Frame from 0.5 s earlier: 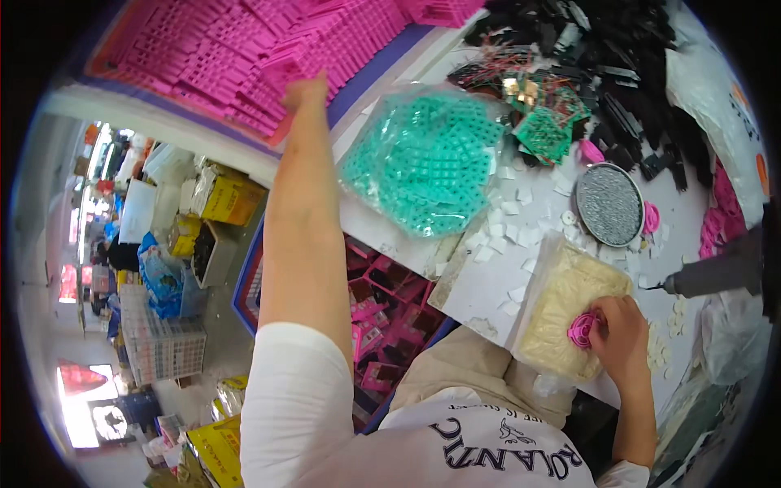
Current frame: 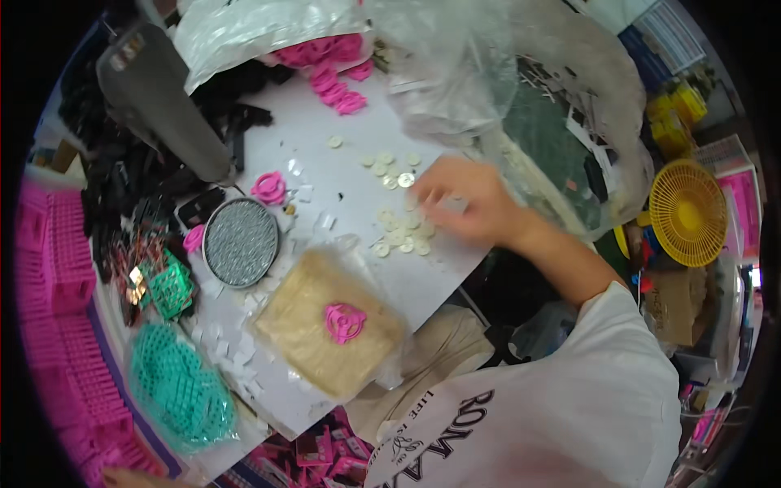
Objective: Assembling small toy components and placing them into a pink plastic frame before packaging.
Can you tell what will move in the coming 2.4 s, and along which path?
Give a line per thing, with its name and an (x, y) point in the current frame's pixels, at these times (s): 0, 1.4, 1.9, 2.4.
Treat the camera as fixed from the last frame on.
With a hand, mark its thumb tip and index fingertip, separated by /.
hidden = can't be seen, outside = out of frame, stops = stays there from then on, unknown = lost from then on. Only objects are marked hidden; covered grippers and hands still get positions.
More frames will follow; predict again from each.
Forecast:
white printed faceplate: hidden (279, 373) (272, 398) (269, 397)
left hand: (101, 466)/(100, 468) (280, 402)/(221, 367) (314, 400)/(206, 412) (301, 410)/(206, 418)
right hand: (429, 210)/(415, 194) (295, 347)/(271, 303) (288, 307)/(274, 312) (283, 312)/(268, 312)

